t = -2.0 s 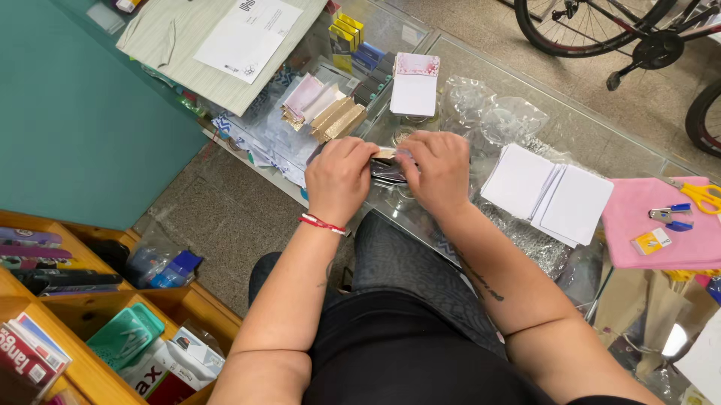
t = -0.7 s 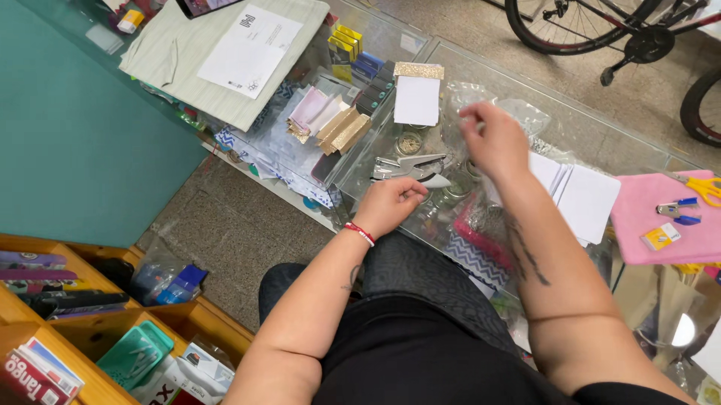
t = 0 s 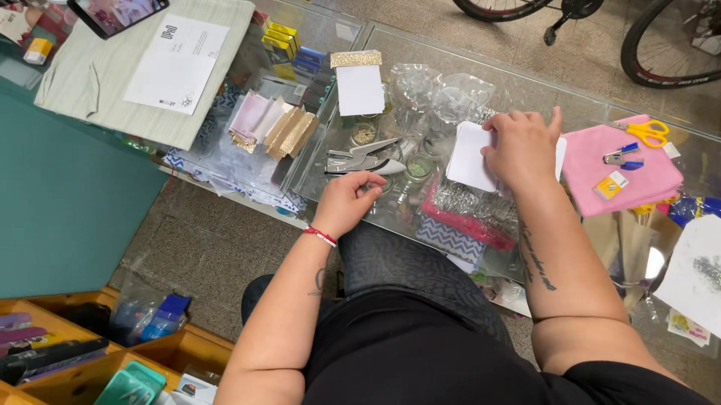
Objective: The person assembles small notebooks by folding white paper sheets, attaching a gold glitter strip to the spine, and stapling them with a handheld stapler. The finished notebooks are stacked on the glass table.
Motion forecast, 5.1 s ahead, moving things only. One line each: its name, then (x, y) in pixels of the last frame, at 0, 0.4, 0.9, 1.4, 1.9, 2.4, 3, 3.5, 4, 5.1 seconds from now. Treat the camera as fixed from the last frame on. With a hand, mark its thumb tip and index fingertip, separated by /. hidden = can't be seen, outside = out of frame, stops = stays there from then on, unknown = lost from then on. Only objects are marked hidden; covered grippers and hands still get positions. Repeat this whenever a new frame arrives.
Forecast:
bunch of white paper sheets: hidden hidden hidden (457, 162) (370, 173) (367, 179) (360, 176) (359, 173) (359, 174) (352, 173)
left hand: (375, 193)/(382, 186) (376, 193)/(383, 185) (377, 193)/(384, 186) (381, 196)/(385, 185) (361, 181)/(362, 171) (359, 185)/(359, 169) (353, 183)/(354, 169) (353, 183)/(350, 166) (343, 189)/(346, 164) (299, 154)/(298, 143)
right hand: (487, 150)/(488, 132) (486, 151)/(489, 133) (486, 152)/(489, 134) (474, 156)/(473, 135) (379, 173)/(383, 139) (374, 177)/(369, 171) (367, 180)/(362, 175) (368, 175)/(360, 168) (366, 179)/(362, 169) (362, 174)/(358, 159)

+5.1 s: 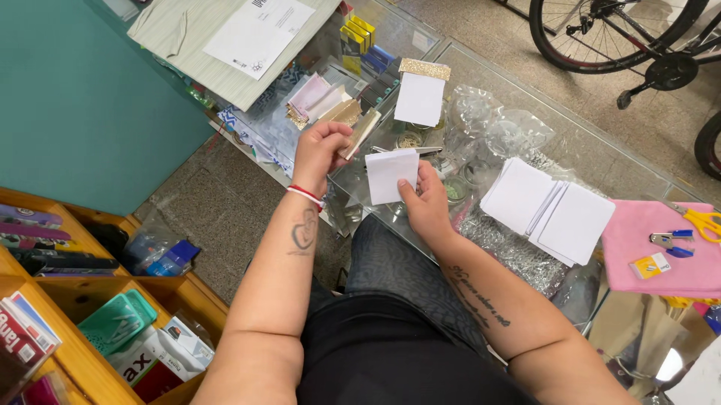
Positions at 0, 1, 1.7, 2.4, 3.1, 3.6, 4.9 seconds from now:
bunch of white paper sheets: (391, 175) (388, 193) (391, 161) (391, 159) (392, 165) (389, 166) (350, 107)
gold glitter strip: (360, 134) (389, 163) (363, 151) (360, 153) (363, 147) (359, 157) (358, 146)
metal handheld stapler: (415, 152) (415, 152) hidden hidden hidden hidden (372, 172)
left hand: (347, 143)/(349, 133) (379, 173)/(381, 158) (365, 148)/(362, 137) (366, 150)/(363, 143) (366, 153)/(363, 147) (364, 161)/(360, 155) (349, 143)/(338, 136)
right hand: (401, 179)/(402, 163) (394, 191)/(391, 169) (404, 173)/(410, 156) (385, 187)/(433, 137) (382, 194)/(432, 138) (388, 187)/(425, 139) (370, 182)/(378, 160)

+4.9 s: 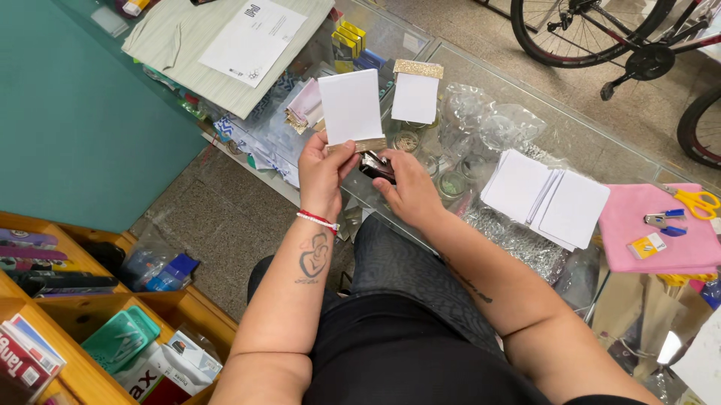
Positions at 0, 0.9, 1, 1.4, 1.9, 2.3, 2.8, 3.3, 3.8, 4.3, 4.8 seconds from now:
bunch of white paper sheets: (350, 108) (372, 113) (373, 112) (364, 109) (357, 111) (378, 119) (384, 128) (393, 145) (416, 99) stops
gold glitter strip: (360, 145) (393, 144) (393, 143) (383, 138) (359, 144) (349, 141) (355, 140) (382, 149) (420, 65) stops
metal handheld stapler: (380, 168) (400, 160) (400, 159) (399, 159) (385, 168) (384, 168) (386, 168) (398, 158) stops
left hand: (351, 143)/(340, 137) (386, 148)/(372, 147) (386, 147)/(373, 145) (376, 143)/(363, 143) (358, 140)/(345, 134) (363, 146)/(353, 136) (361, 146)/(357, 132) (381, 154)/(388, 147) (404, 184)/(409, 178) (412, 206)/(421, 202) (412, 204)/(421, 198)
right hand: (374, 180)/(380, 158) (395, 168)/(398, 178) (395, 167)/(398, 178) (392, 169)/(393, 158) (377, 187)/(394, 160) (376, 190)/(392, 159) (374, 188)/(394, 151) (409, 149)/(406, 135) (434, 97)/(433, 93) (428, 98)/(438, 100) (506, 149)/(505, 135)

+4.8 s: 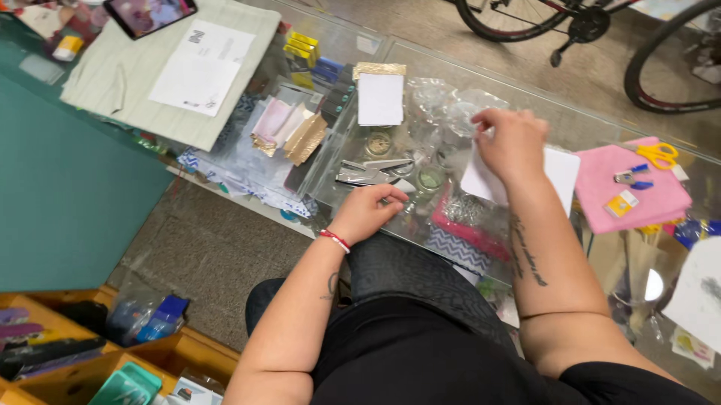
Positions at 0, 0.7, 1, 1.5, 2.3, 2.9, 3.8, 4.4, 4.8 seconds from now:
bunch of white paper sheets: hidden hidden hidden (489, 166) (384, 182) (368, 180) stops
left hand: (396, 207)/(404, 199) (398, 206)/(405, 198) (398, 206)/(405, 198) (399, 205)/(406, 197) (382, 186)/(378, 174) (366, 186)/(355, 161) (362, 184)/(366, 168) (354, 190)/(359, 167) (305, 156)/(299, 134)
right hand: (476, 137)/(473, 123) (498, 163)/(502, 146) (499, 164)/(503, 148) (501, 162)/(501, 147) (389, 179)/(387, 158) (372, 187)/(368, 166) (387, 176)/(373, 170) (379, 175)/(373, 169) (376, 173)/(372, 169)

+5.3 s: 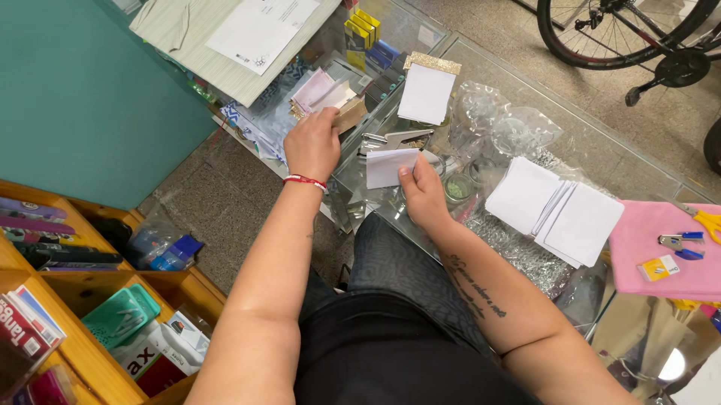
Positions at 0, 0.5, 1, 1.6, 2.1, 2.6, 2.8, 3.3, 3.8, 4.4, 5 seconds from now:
bunch of white paper sheets: (391, 168) (392, 166) (388, 172) (389, 183) (391, 188) (394, 186) (394, 186) (391, 183) (387, 160) stops
gold glitter strip: (346, 109) (347, 109) (383, 147) (395, 156) (398, 154) (401, 154) (400, 153) (393, 151) (362, 136) stops
left hand: (335, 132)/(336, 115) (335, 119)/(335, 105) (373, 141)/(380, 132) (390, 160)/(392, 154) (396, 161)/(389, 160) (399, 161)/(390, 160) (399, 161)/(390, 160) (395, 158)/(387, 158) (369, 134)/(370, 137) (373, 134)/(369, 141) (376, 135)/(369, 147)
right hand: (400, 167)/(397, 160) (403, 166)/(399, 161) (402, 167)/(398, 162) (399, 171)/(395, 161) (402, 174)/(399, 170) (403, 172)/(398, 164) (403, 173)/(400, 168) (399, 171)/(394, 162) (408, 159)/(405, 148) stops

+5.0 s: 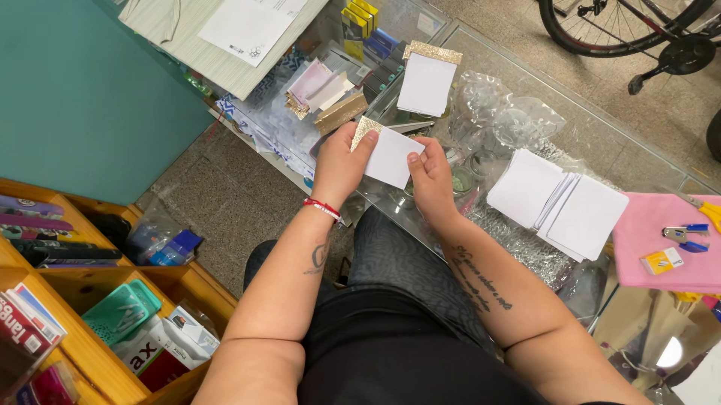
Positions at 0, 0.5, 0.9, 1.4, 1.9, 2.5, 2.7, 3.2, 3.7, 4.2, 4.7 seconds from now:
bunch of white paper sheets: (391, 156) (392, 159) (393, 171) (361, 111) (354, 105) (352, 101) (347, 94) (362, 94) (374, 100) (385, 101) (387, 103)
gold glitter strip: (364, 135) (364, 149) (365, 179) (346, 144) (344, 140) (348, 139) (354, 132) (382, 130) (395, 136) (403, 136) (403, 141)
metal handheld stapler: (406, 127) (406, 127) (406, 127) (406, 127) (366, 164) (363, 178) (366, 172) (395, 167) (407, 162) (422, 159) (417, 163)
left hand: (375, 130)/(368, 142) (377, 145)/(359, 157) (373, 174)/(368, 170) (347, 133)/(340, 133) (343, 129)/(336, 133) (343, 128)/(336, 133) (345, 125)/(340, 129) (373, 131)/(366, 132) (384, 138)/(378, 139) (395, 137)/(386, 131) (443, 187)/(423, 160)
right hand: (412, 152)/(410, 141) (413, 154)/(411, 143) (417, 153)/(414, 138) (395, 167)/(398, 132) (378, 183)/(384, 154) (371, 185)/(397, 149) (368, 182)/(395, 153) (391, 170)/(401, 151) (398, 162)/(390, 160) (405, 161)/(400, 171) (408, 159)/(406, 179)

